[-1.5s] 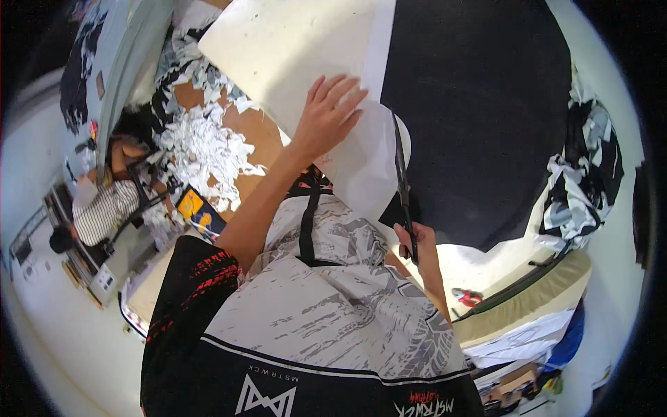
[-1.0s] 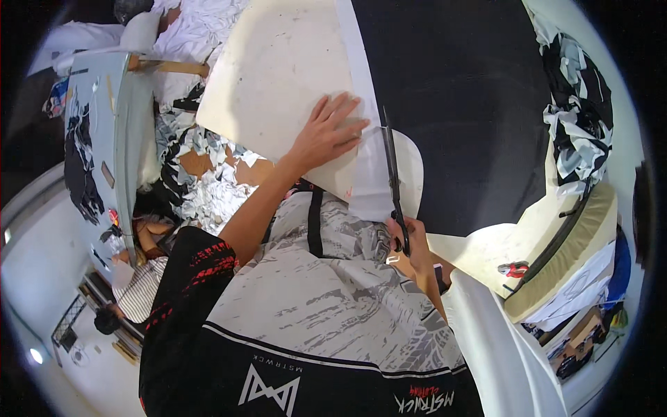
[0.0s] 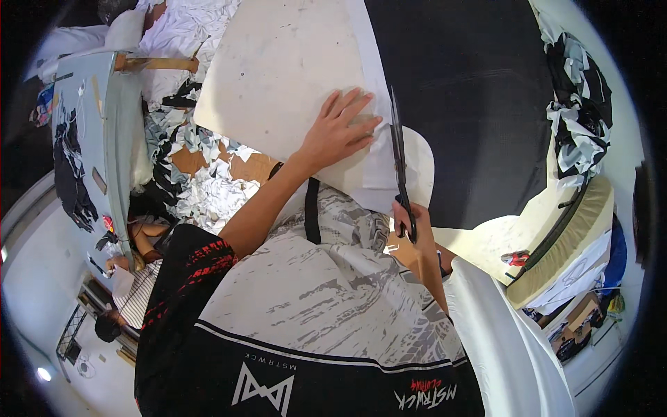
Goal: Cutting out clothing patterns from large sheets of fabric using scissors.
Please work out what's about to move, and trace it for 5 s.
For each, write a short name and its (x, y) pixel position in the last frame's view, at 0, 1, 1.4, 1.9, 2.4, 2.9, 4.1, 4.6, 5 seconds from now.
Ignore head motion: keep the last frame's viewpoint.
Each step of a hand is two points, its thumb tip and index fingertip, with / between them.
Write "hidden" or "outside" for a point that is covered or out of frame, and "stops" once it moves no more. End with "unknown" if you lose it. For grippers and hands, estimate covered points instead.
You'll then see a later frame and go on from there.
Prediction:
large black scissors: (400, 167) (398, 136) (397, 108) (392, 82) (388, 50) (384, 23) outside outside outside
left hand: (371, 138)/(378, 123) (373, 148)/(381, 131) (374, 152)/(384, 133) (374, 152)/(380, 135) (377, 150)/(383, 133) (374, 145)/(383, 127) (370, 141)/(379, 120) (370, 139)/(379, 118) (368, 133)/(376, 111)
right hand: (390, 203)/(397, 221) (387, 170)/(396, 187) (387, 143)/(396, 164) (386, 112)/(392, 134) (383, 75)/(394, 103) (377, 46)/(390, 74) outside/(373, 7) outside outside

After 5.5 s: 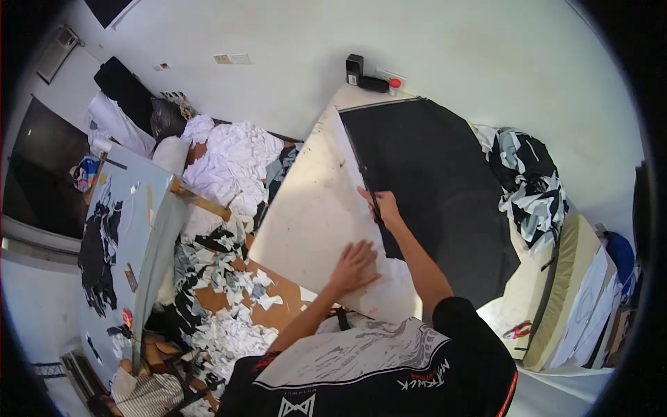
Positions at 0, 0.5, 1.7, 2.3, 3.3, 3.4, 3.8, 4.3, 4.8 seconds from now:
large black scissors: (369, 188) (448, 248) (507, 270) (507, 280) (529, 276) (550, 261) (602, 236) (595, 206) (541, 191)
black fabric shirt panel: (436, 188) (436, 188) (429, 211) (439, 165) (464, 160) stops
white fabric offcut strip: (377, 248) (360, 281) hidden hidden hidden hidden hidden hidden hidden
black fabric panel with white margin: hidden hidden hidden hidden (575, 187) (585, 180) (609, 197) (631, 215) (455, 146)
left hand: (376, 273)/(377, 256) (345, 308)/(345, 307) (426, 234)/(405, 218) (450, 151)/(444, 134) (597, 153)/(589, 157) (613, 137)/(605, 144) unknown
right hand: (360, 192)/(371, 206) (444, 267)/(446, 283) (498, 289)/(492, 305) (489, 299)/(485, 308) (506, 280)/(503, 285) (527, 260)/(532, 257) (574, 232)/(577, 225) (547, 215)/(560, 209) (506, 218)/(508, 219)

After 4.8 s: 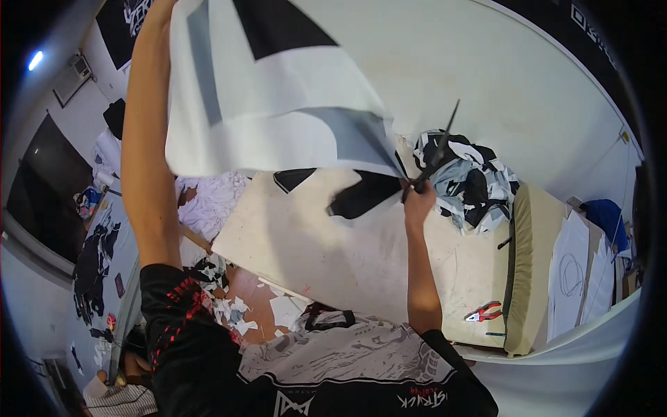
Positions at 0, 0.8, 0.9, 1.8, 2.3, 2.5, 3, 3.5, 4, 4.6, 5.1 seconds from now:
large black scissors: (440, 152) (452, 255) (439, 248) (448, 193) (545, 130) (565, 162) (460, 264) (453, 268) (439, 284) (446, 291) (453, 335)
black fabric panel with white margin: (287, 104) (378, 250) (373, 248) (353, 241) (402, 153) (400, 153) (363, 226) (369, 235) (389, 239) (366, 234) (363, 238)
left hand: outside (332, 247)/(329, 238) (327, 247)/(325, 241) (293, 184)/(292, 182) (272, 73)/(278, 66) (245, 115)/(250, 109) (262, 215)/(268, 207) (304, 209)/(294, 196) (320, 203)/(313, 189) (332, 199)/(324, 182) (341, 221)/(335, 206)
right hand: (412, 183)/(415, 183) (432, 285)/(433, 283) (423, 282)/(423, 279) (441, 220)/(445, 216) (530, 162)/(532, 159) (538, 194)/(539, 195) (447, 299)/(449, 295) (436, 294)/(444, 298) (422, 301)/(430, 308) (429, 309)/(437, 317) (438, 361)/(439, 370)

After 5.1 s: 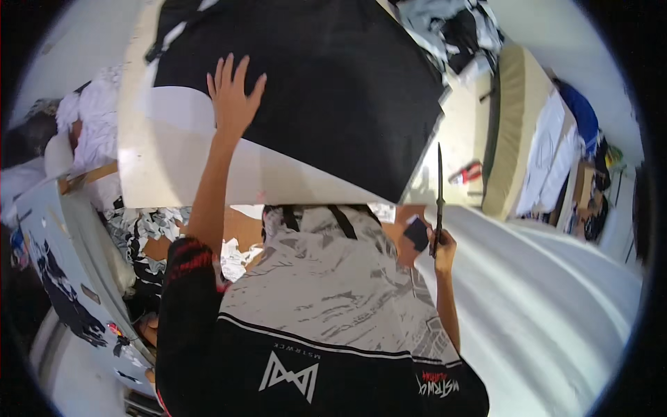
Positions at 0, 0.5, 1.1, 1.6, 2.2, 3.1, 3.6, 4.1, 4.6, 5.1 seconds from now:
large black scissors: (440, 200) (401, 213) (379, 193) (375, 193) (372, 190) (388, 190) (378, 175) (365, 174) stops
black fabric panel with white margin: (307, 94) (306, 119) (337, 131) (337, 128) (334, 125) (311, 97) (296, 77) (327, 101) (324, 108) (326, 110)
left hand: (264, 77)/(248, 58) (326, 187)/(321, 187) (353, 186)/(353, 190) (354, 185)/(354, 188) (351, 182)/(352, 186) (351, 187)/(349, 180) (362, 175)/(359, 175) (351, 173)/(348, 176) (345, 170)/(345, 173) (345, 171)/(345, 173)
right hand: (429, 230)/(432, 239) (429, 252)/(429, 255) (406, 223)/(406, 226) (399, 221)/(406, 220) (399, 214)/(403, 218) (401, 197)/(405, 208) (405, 191)/(404, 196) (392, 199)/(392, 200) (390, 202)/(399, 205) (388, 202)/(400, 203)

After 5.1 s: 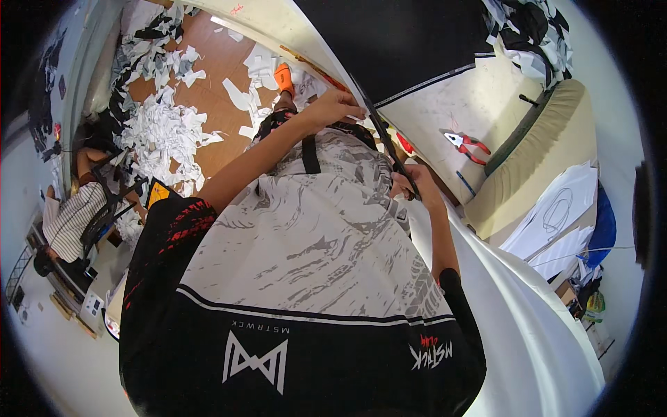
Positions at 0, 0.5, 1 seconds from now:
right hand: (390, 175)/(402, 185) (389, 174)/(400, 185) (383, 155)/(392, 165)

